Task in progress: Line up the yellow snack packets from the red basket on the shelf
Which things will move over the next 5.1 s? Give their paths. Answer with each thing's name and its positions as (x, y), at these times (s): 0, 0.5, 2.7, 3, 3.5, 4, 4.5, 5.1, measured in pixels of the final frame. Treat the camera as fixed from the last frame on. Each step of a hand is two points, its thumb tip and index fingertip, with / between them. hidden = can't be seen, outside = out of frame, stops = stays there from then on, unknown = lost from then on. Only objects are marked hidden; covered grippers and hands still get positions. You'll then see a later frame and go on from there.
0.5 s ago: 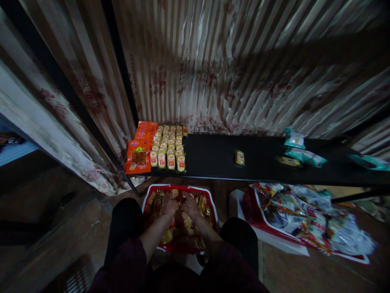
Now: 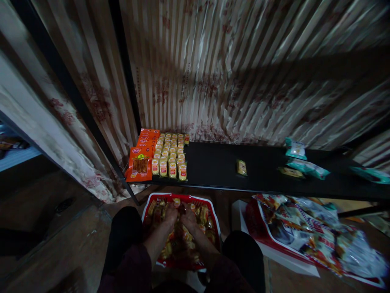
yellow snack packet with red label: (177, 203) (181, 202) (187, 193) (186, 194) (187, 194) (189, 192) (194, 193) (197, 193)
left hand: (175, 211)/(178, 203) (182, 209)/(183, 203) (186, 197)/(186, 193) (185, 196)/(184, 193) (187, 200)/(185, 194) (189, 199)/(187, 193) (192, 198)/(193, 193) (194, 201)/(196, 194)

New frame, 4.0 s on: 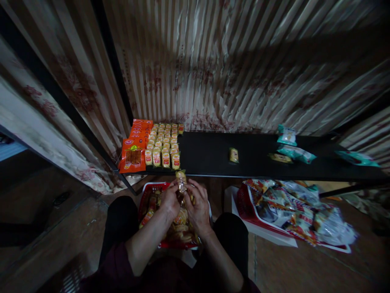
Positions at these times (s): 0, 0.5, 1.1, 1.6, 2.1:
yellow snack packet with red label: (181, 181) (186, 181) (190, 180) (192, 173) (194, 162)
left hand: (181, 187)/(179, 181) (184, 186)/(184, 181) (186, 189)/(188, 182) (188, 185)/(191, 177) (190, 173)/(193, 165)
right hand: (187, 193)/(183, 187) (189, 191)/(189, 184) (193, 188)/(193, 181) (196, 181)/(196, 176) (196, 168)/(197, 165)

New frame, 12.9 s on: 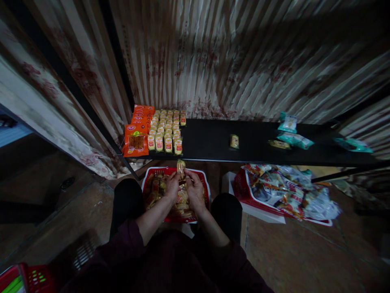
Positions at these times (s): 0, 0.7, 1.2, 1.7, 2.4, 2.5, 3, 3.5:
yellow snack packet with red label: (181, 168) (183, 169) (184, 168) (184, 170) (190, 172) stops
left hand: (181, 173)/(182, 173) (183, 175)/(184, 174) (186, 174)/(185, 173) (184, 177)/(182, 172) (187, 182)/(189, 174) stops
right hand: (187, 177)/(184, 171) (189, 178)/(186, 172) (188, 176)/(186, 171) (188, 176)/(186, 171) (194, 176)/(192, 171) stops

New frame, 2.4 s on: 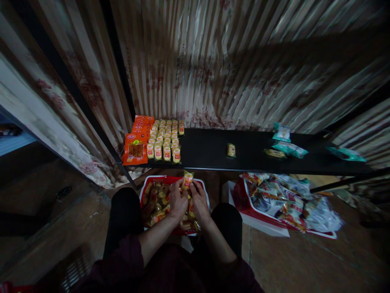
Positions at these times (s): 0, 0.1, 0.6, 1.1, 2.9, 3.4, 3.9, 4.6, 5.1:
yellow snack packet with red label: (187, 181) (187, 181) (188, 180) (190, 180) (192, 168) (193, 162) (195, 155) (193, 141) (193, 141)
left hand: (185, 190)/(186, 182) (185, 189)/(186, 182) (184, 186)/(186, 182) (185, 187)/(187, 182) (188, 174)/(190, 171) (190, 167)/(191, 163) (191, 162)/(192, 158) (195, 149)/(192, 143) (194, 148)/(191, 143)

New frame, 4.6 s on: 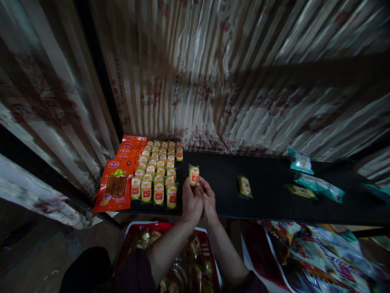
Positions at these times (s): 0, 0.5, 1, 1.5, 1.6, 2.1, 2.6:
left hand: (196, 189)/(192, 178) (195, 189)/(190, 178) (195, 186)/(192, 176) (195, 190)/(193, 180) (196, 193)/(193, 182) (195, 196)/(196, 186) (195, 178)/(196, 173)
right hand: (197, 183)/(198, 178) (195, 183)/(197, 177) (196, 181)/(197, 176) (196, 184)/(197, 179) (197, 187)/(198, 181) (197, 189)/(199, 182) (193, 177)/(196, 170)

